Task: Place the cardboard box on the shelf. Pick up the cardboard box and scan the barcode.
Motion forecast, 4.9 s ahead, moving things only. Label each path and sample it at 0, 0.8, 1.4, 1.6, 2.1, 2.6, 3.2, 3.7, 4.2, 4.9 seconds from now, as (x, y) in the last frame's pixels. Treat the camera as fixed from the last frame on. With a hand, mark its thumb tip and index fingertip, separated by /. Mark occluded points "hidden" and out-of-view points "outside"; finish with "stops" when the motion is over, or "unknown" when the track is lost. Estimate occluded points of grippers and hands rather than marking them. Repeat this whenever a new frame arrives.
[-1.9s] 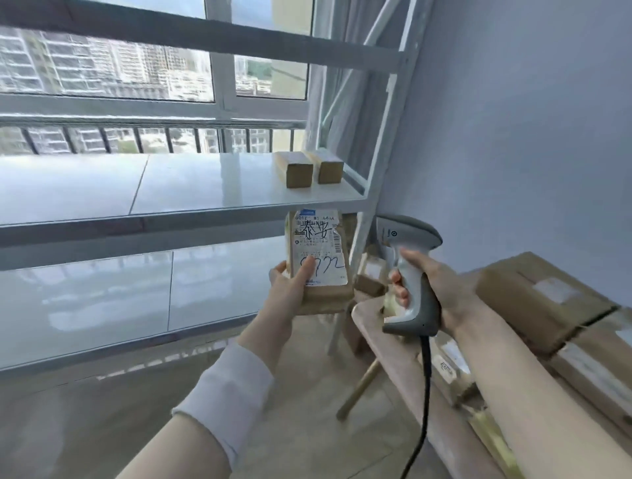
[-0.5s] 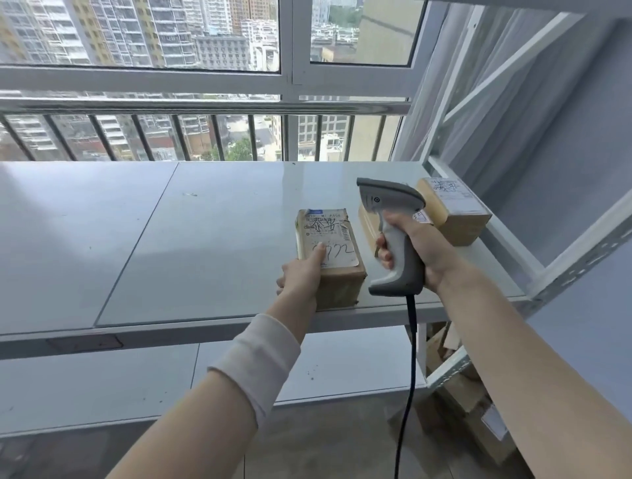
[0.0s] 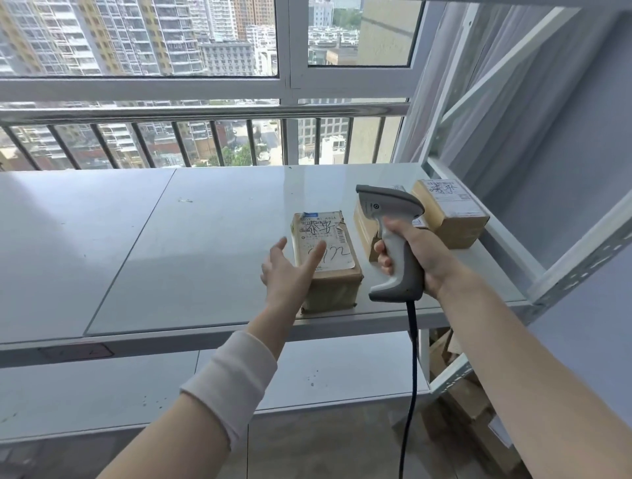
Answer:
grey handheld barcode scanner: (397, 243) (403, 239) (402, 236) (403, 239) (490, 346) hidden hidden hidden hidden hidden
small worn cardboard box with blue handwritten digits: (327, 259) (325, 233) (324, 223) (325, 224) (319, 226) stops
left hand: (323, 244)/(285, 237) (335, 257)/(328, 225) (333, 247)/(327, 216) (334, 247)/(320, 201) (420, 292)/(421, 285) unknown
right hand: (378, 219)/(377, 238) (384, 215)/(384, 235) (384, 214)/(385, 232) (386, 217)/(386, 234) (476, 300)/(467, 334) unknown

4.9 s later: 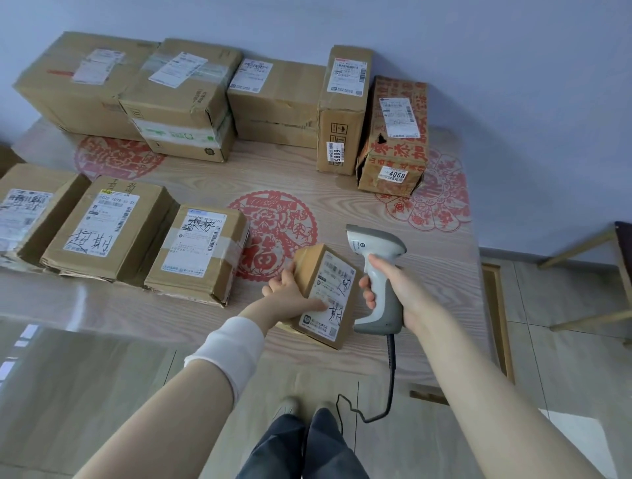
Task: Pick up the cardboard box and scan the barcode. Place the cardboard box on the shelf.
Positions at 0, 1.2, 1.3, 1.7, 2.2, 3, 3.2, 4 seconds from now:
grey handheld barcode scanner: (380, 279) (476, 75) (480, 69) (474, 71) (471, 65) (182, 110) outside outside
small cardboard box with white label and black handwriting: (324, 294) (349, 56) (343, 55) (336, 54) (330, 57) (69, 131) outside hidden
left hand: (325, 305)/(287, 262) (336, 78)/(287, 45) (330, 77)/(282, 43) (321, 77)/(275, 39) (318, 77)/(272, 39) (39, 136)/(46, 141) outside unknown
right hand: (363, 256)/(360, 278) (444, 2)/(429, 59) outside/(431, 52) outside/(426, 56) outside/(422, 55) (120, 48)/(139, 112) outside unknown

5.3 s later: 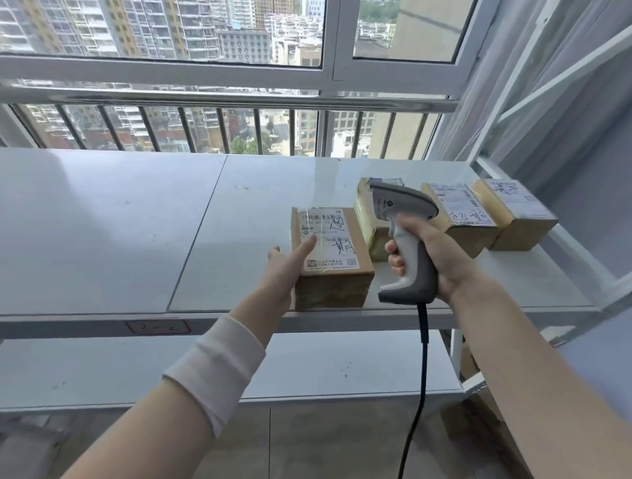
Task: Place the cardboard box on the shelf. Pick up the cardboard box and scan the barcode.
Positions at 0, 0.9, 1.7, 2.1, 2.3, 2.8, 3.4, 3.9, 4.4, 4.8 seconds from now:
grey handheld barcode scanner: (409, 243) (396, 225) (408, 225) (568, 398) outside hidden hidden hidden hidden hidden
small cardboard box with white label and black handwriting: (331, 255) (329, 224) (326, 206) (361, 285) stops
left hand: (319, 231)/(285, 247) (340, 256)/(336, 212) (346, 229)/(337, 171) (490, 306)/(485, 289) outside unknown
right hand: (392, 216)/(389, 235) (377, 201)/(378, 222) (392, 199)/(391, 215) (551, 341)/(535, 379) outside unknown

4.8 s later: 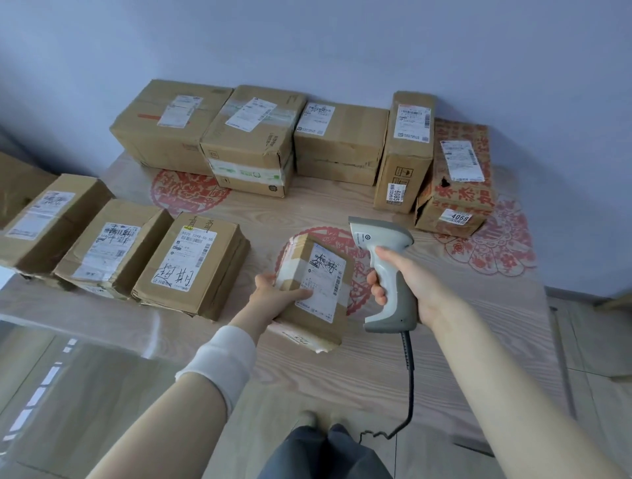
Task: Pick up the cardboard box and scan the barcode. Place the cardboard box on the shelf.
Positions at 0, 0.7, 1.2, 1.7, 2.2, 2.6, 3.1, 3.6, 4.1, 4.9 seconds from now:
grey handheld barcode scanner: (390, 275) (489, 103) (495, 43) (487, 35) (483, 28) (211, 95) outside hidden hidden hidden
cardboard box with clear tape band across its label: (312, 290) (376, 92) (373, 44) (358, 41) (338, 52) (128, 126) outside hidden hidden outside
left hand: (315, 289)/(271, 275) (365, 112)/(317, 93) (361, 73)/(312, 44) (349, 69)/(299, 39) (326, 79)/(277, 53) (110, 147)/(87, 149) outside unknown
right hand: (368, 249)/(366, 273) (463, 40)/(439, 84) outside/(440, 30) outside/(441, 26) outside/(428, 33) (155, 40)/(180, 104) outside unknown

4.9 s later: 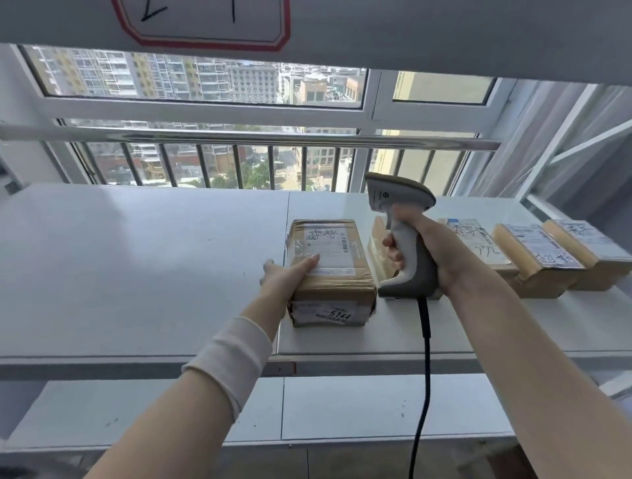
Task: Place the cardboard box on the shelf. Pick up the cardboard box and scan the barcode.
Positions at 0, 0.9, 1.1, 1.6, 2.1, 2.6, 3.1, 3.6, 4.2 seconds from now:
grey handheld barcode scanner: (406, 236) (405, 238) (406, 236) (418, 251) outside hidden hidden hidden hidden
cardboard box with clear tape band across its label: (330, 269) (332, 245) (332, 241) (332, 243) (334, 254) stops
left hand: (319, 253)/(278, 262) (334, 276)/(330, 235) (334, 271)/(330, 232) (337, 275)/(327, 222) (570, 379)/(542, 344) unknown
right hand: (387, 209)/(385, 228) (387, 216)/(387, 237) (389, 215)/(390, 236) (400, 225)/(398, 244) outside unknown

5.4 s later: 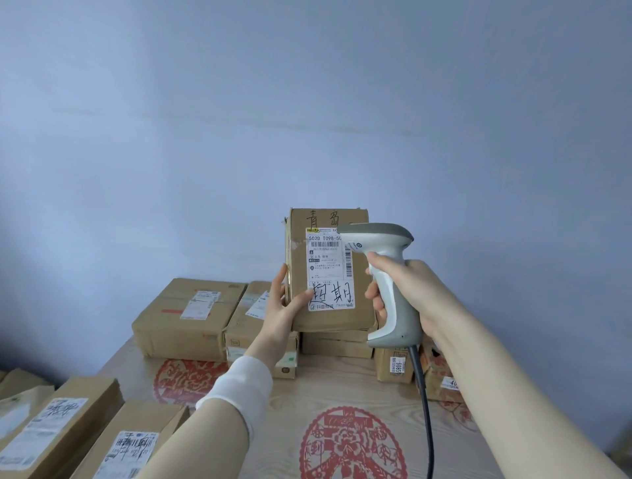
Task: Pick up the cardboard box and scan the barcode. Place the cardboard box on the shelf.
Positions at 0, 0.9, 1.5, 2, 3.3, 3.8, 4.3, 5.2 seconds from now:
grey handheld barcode scanner: (389, 284) (383, 288) (239, 351) hidden hidden hidden hidden hidden
larger cardboard box with yellow-marked label: (329, 270) (315, 271) (159, 339) outside hidden hidden hidden hidden
left hand: (313, 292)/(291, 265) (298, 293)/(276, 268) (129, 382)/(111, 370) unknown
right hand: (365, 254)/(364, 275) (357, 261)/(358, 284) (211, 324)/(217, 362) unknown

